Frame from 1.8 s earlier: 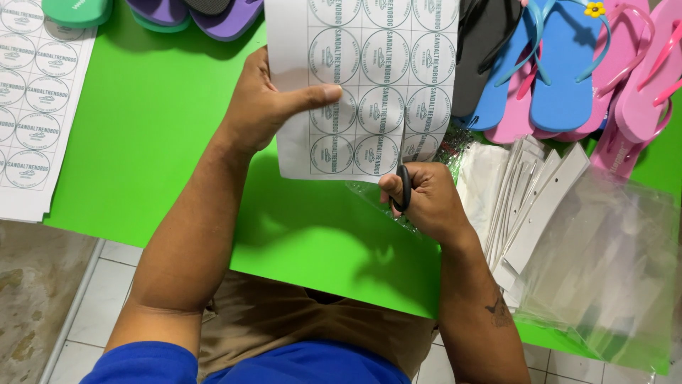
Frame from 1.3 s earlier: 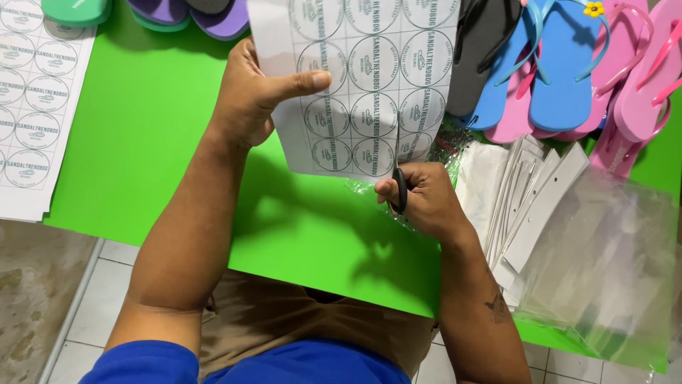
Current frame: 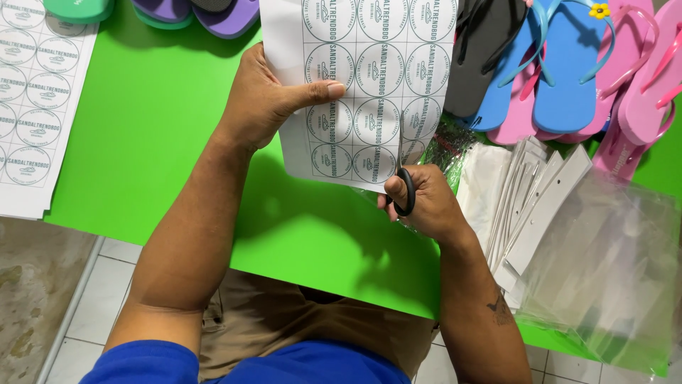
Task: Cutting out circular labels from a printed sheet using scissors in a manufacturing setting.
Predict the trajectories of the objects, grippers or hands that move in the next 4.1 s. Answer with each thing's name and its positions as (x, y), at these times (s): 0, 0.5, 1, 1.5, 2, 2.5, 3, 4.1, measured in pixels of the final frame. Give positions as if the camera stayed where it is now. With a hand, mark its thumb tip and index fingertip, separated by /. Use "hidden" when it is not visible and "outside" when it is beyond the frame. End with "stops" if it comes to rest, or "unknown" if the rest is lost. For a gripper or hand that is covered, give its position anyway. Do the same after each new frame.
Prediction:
printed sheet of circular labels: (360, 87) (358, 87) (359, 86) (372, 97) (368, 105) (359, 98) (369, 103) (372, 101)
left hand: (344, 95)/(334, 62) (344, 93)/(333, 57) (343, 93)/(335, 60) (349, 106)/(344, 70) (350, 109)/(342, 72) (343, 100)/(329, 71) (352, 111)/(345, 75) (353, 109)/(346, 77)

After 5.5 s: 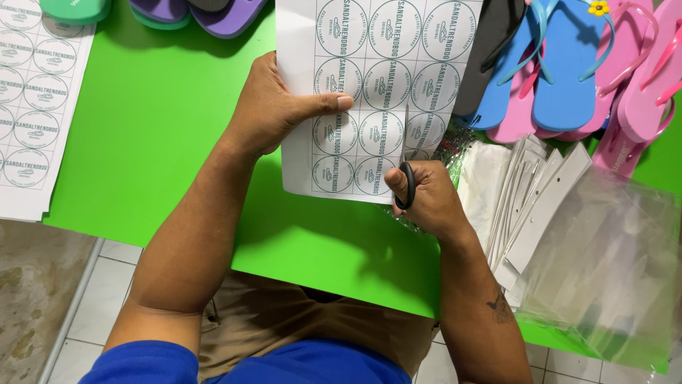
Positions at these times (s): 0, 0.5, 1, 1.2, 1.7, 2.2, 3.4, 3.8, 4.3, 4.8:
printed sheet of circular labels: (370, 96) (369, 96) (363, 100) (367, 105) (369, 107) (370, 107) (362, 110) stops
left hand: (351, 106)/(342, 79) (349, 105)/(339, 79) (350, 108)/(341, 78) (354, 114)/(348, 76) (356, 117)/(353, 81) (355, 116)/(354, 80) (340, 90)/(338, 67) (347, 114)/(345, 72) (350, 111)/(347, 74) (350, 109)/(347, 74)

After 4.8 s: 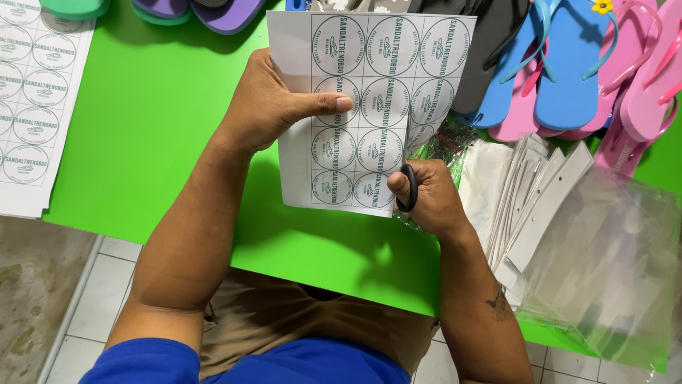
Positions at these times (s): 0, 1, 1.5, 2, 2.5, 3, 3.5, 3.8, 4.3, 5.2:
printed sheet of circular labels: (363, 110) (363, 116) (363, 116) (363, 117) (362, 117) stops
left hand: (351, 105)/(348, 71) (349, 114)/(347, 75) (352, 113)/(349, 77) (352, 113)/(349, 76) (350, 111)/(349, 78) (350, 117)/(349, 82) (359, 122)/(353, 95) (361, 119)/(352, 94) (362, 118)/(353, 93) (366, 119)/(357, 91)

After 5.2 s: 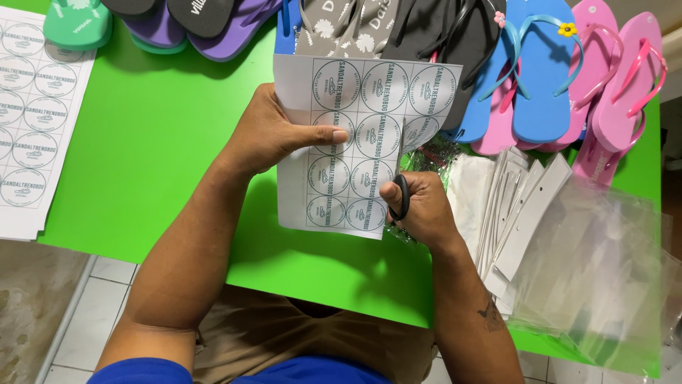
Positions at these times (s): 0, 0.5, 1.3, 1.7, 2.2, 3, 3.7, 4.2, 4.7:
left hand: (353, 138)/(344, 114) (352, 148)/(346, 123) (354, 147)/(345, 125) (354, 145)/(346, 123) (353, 146)/(346, 124) (352, 126)/(340, 112) (353, 149)/(344, 128) stops

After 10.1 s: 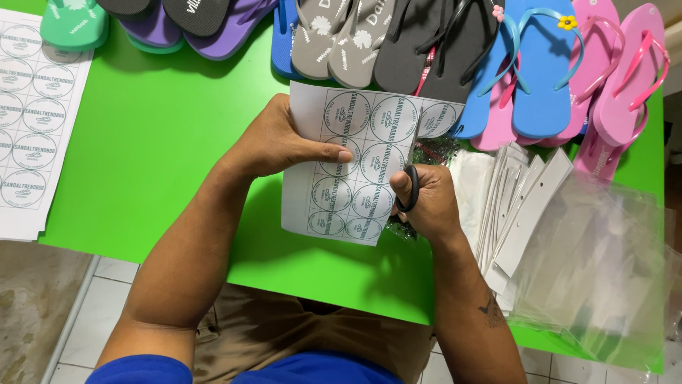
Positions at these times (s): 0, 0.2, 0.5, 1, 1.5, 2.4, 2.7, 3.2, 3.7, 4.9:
printed sheet of circular labels: (348, 162) (348, 162) (347, 164) (347, 165) (347, 165) (347, 168) (345, 171) (259, 99) (216, 117) (222, 143)
black-handled scissors: (411, 165) (411, 165) (413, 165) (414, 165) (413, 164) (414, 163) (415, 162) (442, 149) (439, 146) (464, 141)
narrow strip of circular labels: hidden hidden hidden hidden hidden hidden (412, 97) (382, 121) stops
left hand: (354, 159)/(347, 138) (354, 159)/(347, 138) (353, 162)/(348, 139) (354, 163)/(349, 140) (354, 164)/(350, 140) (356, 164)/(351, 141) (354, 167)/(351, 142) (229, 77)/(230, 53) (183, 74)/(160, 60) (378, 147)/(379, 117)
right hand: (386, 170)/(397, 204) (386, 170)/(398, 203) (390, 171)/(400, 203) (391, 171)/(400, 202) (391, 169)/(398, 201) (392, 169)/(401, 202) (392, 167)/(399, 201) (428, 156)/(401, 184) (425, 150)/(400, 180) (453, 140)/(427, 145)

